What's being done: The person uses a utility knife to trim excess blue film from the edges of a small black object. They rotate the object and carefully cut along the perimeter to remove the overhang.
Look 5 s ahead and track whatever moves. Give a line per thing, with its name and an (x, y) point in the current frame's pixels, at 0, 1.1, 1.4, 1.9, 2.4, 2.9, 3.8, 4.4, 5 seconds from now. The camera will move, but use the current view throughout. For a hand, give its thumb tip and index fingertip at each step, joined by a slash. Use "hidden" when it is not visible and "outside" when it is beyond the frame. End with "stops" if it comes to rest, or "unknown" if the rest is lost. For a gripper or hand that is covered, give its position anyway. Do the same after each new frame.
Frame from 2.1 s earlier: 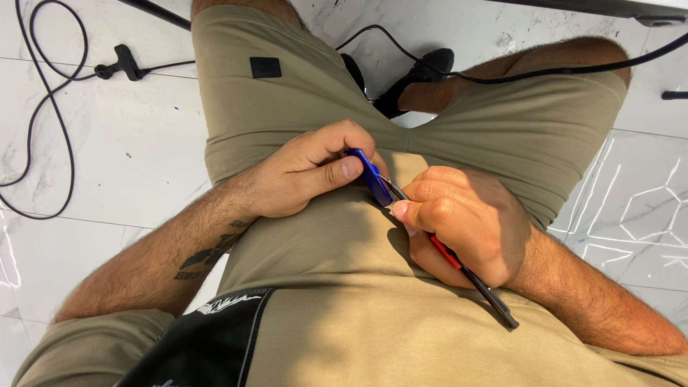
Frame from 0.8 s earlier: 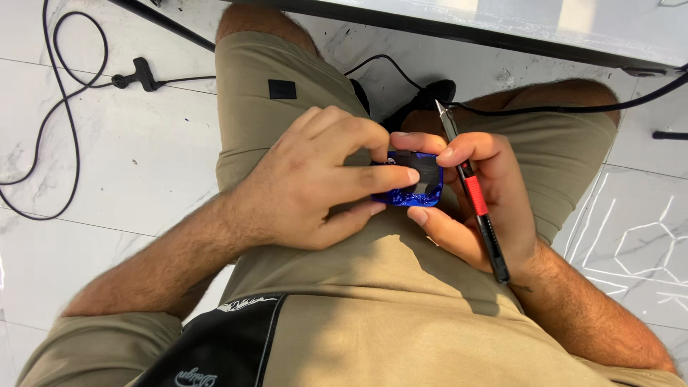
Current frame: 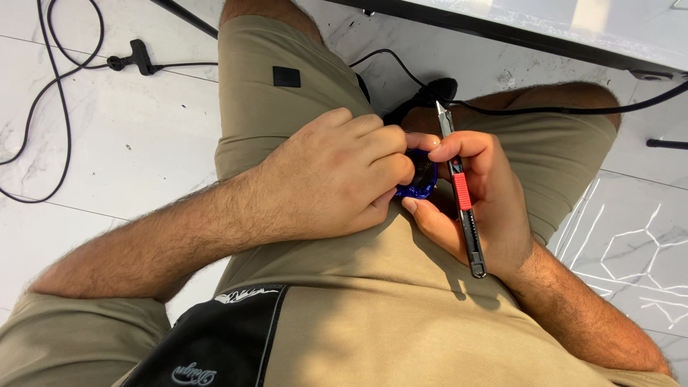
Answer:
black and red utility knife: (462, 191) (458, 180) (450, 179) (445, 167) (453, 152) (440, 182) (440, 196) (439, 199) (444, 189)
small black piece wrapped in blue film: (413, 175) (408, 163) (400, 164) (397, 160) (397, 144) (392, 153) (398, 170) (395, 174) (396, 164)
left hand: (391, 182)/(391, 177) (392, 180)/(395, 177) (379, 180)/(381, 178) (373, 165)/(373, 170) (374, 150)/(370, 147) (371, 151)/(369, 146) (373, 164)/(369, 164) (366, 174)/(366, 171) (372, 161)/(373, 155)
right hand: (408, 205)/(439, 159) (404, 193)/(431, 145) (400, 191)/(425, 148) (395, 174)/(415, 145) (396, 156)/(426, 132) (383, 169)/(397, 159) (390, 180)/(395, 182) (384, 185)/(391, 187) (388, 177)/(410, 182)

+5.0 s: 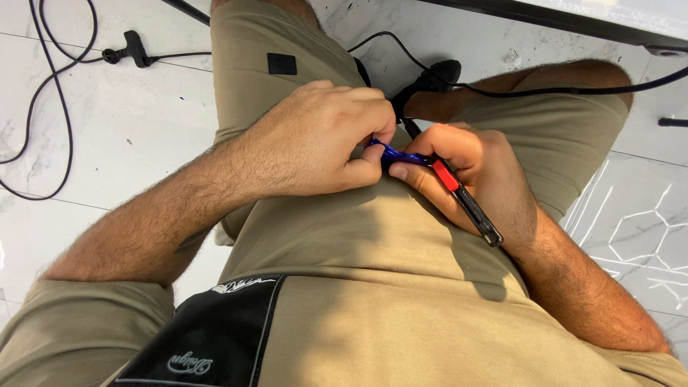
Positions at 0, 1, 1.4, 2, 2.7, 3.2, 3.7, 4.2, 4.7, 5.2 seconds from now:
black and red utility knife: (449, 181) (433, 190) (450, 190) (476, 199) (502, 209) (473, 198) (518, 140) (521, 150) (511, 164) (507, 176)
small black piece wrapped in blue film: (399, 155) (394, 170) (402, 166) (425, 163) (446, 167) (418, 159) (437, 130) (430, 122) (428, 125) (435, 127)
left hand: (373, 152)/(374, 147) (376, 157)/(383, 162) (401, 141)/(418, 103) (402, 162)/(395, 153) (408, 177)/(446, 117) (396, 162)/(431, 126) (402, 155)/(422, 101) (416, 158)/(422, 114) (409, 138)/(400, 140) (414, 165)/(410, 160)
right hand: (391, 169)/(413, 174) (392, 175)/(389, 184) (403, 173)/(414, 170) (414, 165)/(441, 171) (467, 176)/(479, 186) (427, 164)/(447, 184) (435, 156)/(485, 120) (441, 162)/(502, 122) (433, 167)/(500, 146) (438, 171)/(493, 176)

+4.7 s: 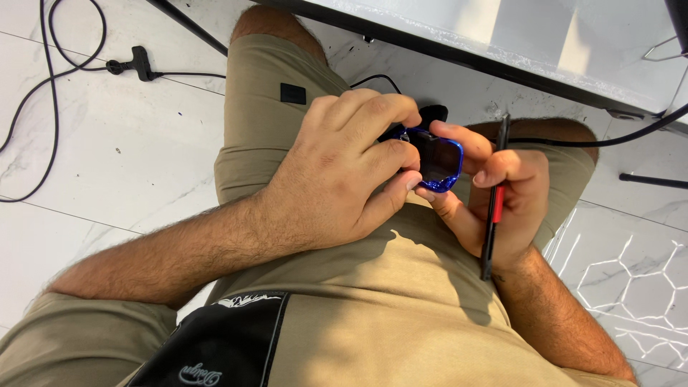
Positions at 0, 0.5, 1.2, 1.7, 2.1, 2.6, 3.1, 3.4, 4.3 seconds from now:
black and red utility knife: (496, 198) (492, 209) (502, 206) (484, 202) (486, 195) (469, 203) (520, 258) (496, 268) (476, 279)
small black piece wrapped in blue film: (428, 159) (434, 161) (442, 162) (437, 164) (427, 157) (406, 168) (388, 186) (393, 203) (389, 210)
left hand: (414, 168)/(406, 169) (416, 192)/(413, 187) (412, 190)/(420, 187) (412, 193)/(411, 180) (419, 178)/(409, 160) (420, 188)/(435, 129) (404, 184)/(409, 182) (406, 209)/(413, 201) (403, 216)/(407, 212)
right hand: (428, 196)/(487, 182) (432, 200)/(480, 207) (435, 200)/(491, 200) (424, 196)/(477, 201) (426, 188)/(476, 185) (418, 193)/(461, 192) (483, 237)/(488, 198) (450, 248)/(467, 223) (442, 256)/(421, 233)

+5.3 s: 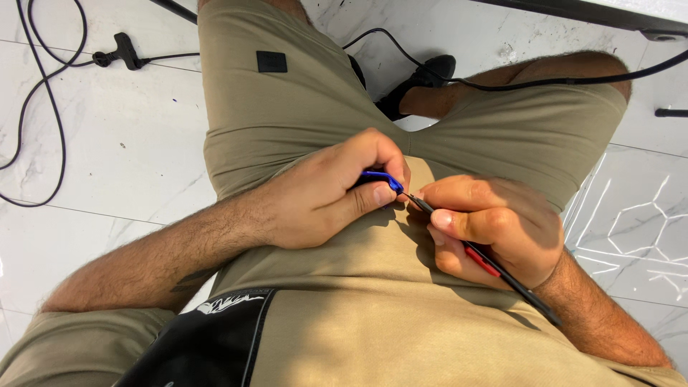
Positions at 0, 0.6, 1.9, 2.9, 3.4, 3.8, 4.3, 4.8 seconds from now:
black and red utility knife: (479, 256) (488, 257) (509, 244) (502, 201) (499, 210) (525, 218) (508, 218) (506, 243)
small black piece wrapped in blue film: (377, 182) (378, 190) (375, 199) (378, 207) (380, 211) (383, 203) stops
left hand: (392, 186)/(397, 182) (394, 198)/(397, 187) (387, 209)/(395, 196) (389, 218)/(395, 204) (394, 220)/(396, 211) (389, 211)/(395, 199) stops
right hand: (439, 223)/(447, 214) (439, 230)/(471, 242) (459, 232)/(455, 213) (451, 216)/(448, 204) (448, 227)/(449, 215) (475, 219)/(474, 201) (452, 223)/(451, 207) (448, 237)/(447, 222)

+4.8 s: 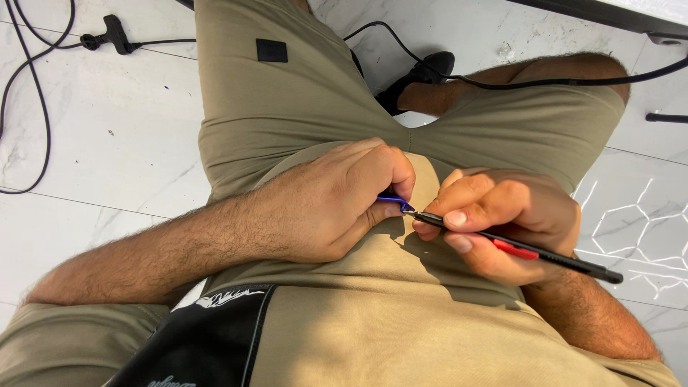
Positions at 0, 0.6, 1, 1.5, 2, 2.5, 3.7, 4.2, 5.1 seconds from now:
black and red utility knife: (512, 244) (484, 274) (473, 279) (528, 254) (527, 226) (523, 227) (522, 240) (459, 201) (448, 197)
small black piece wrapped in blue film: (390, 200) (389, 195) (390, 188) (386, 198) (388, 209) (389, 211) (374, 158) (379, 168) (384, 165)
left hand: (397, 206)/(399, 194) (391, 198)/(400, 190) (388, 188)/(395, 189) (386, 201)/(397, 194) (371, 209)/(395, 205) (374, 210)/(394, 207) (378, 151)/(389, 153) (383, 170)/(384, 159) (383, 169)/(379, 164)
right hand: (452, 236)/(454, 222) (430, 233)/(434, 237) (427, 234)/(435, 240) (454, 237)/(455, 225) (449, 235)/(446, 223) (448, 240)/(445, 229) (467, 234)/(449, 188) (409, 162)/(412, 170) (399, 159)/(415, 171)

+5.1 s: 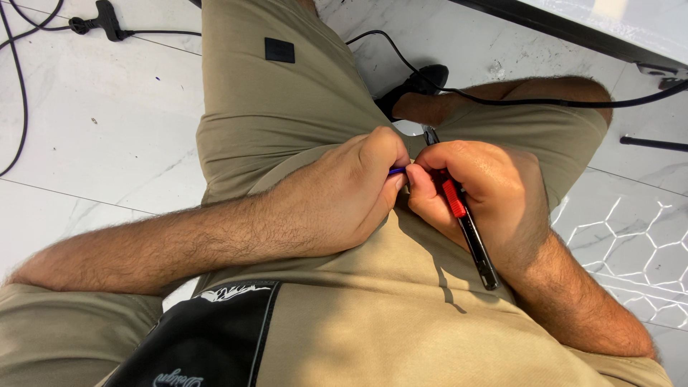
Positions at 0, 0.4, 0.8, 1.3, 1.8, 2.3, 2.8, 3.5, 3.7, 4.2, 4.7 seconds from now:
black and red utility knife: (459, 206) (471, 194) (475, 194) (473, 205) (472, 192) (455, 218) (455, 216) (450, 214) (447, 213) (442, 214) (488, 213)
small black piece wrapped in blue film: (397, 172) (391, 165) (396, 164) (395, 165) (394, 162) (385, 172) (383, 178) (384, 184) (379, 178) (369, 176) (401, 203)
left hand: (395, 177)/(391, 171) (395, 167)/(400, 159) (397, 166)/(413, 152) (391, 156)/(400, 155) (391, 156)/(401, 157) (396, 170)/(387, 175) (383, 171)/(371, 177) (369, 177)/(371, 188) (377, 161)/(371, 170) (395, 166)/(369, 168) (407, 245)/(409, 187)
right hand: (412, 168)/(427, 180) (426, 176)/(423, 166) (416, 166)/(423, 160) (413, 170)/(419, 168) (414, 165)/(419, 162) (402, 185)/(411, 178) (396, 191)/(405, 183) (393, 189)/(400, 182) (394, 184)/(403, 181) (396, 181)/(405, 178) (427, 196)/(425, 187)

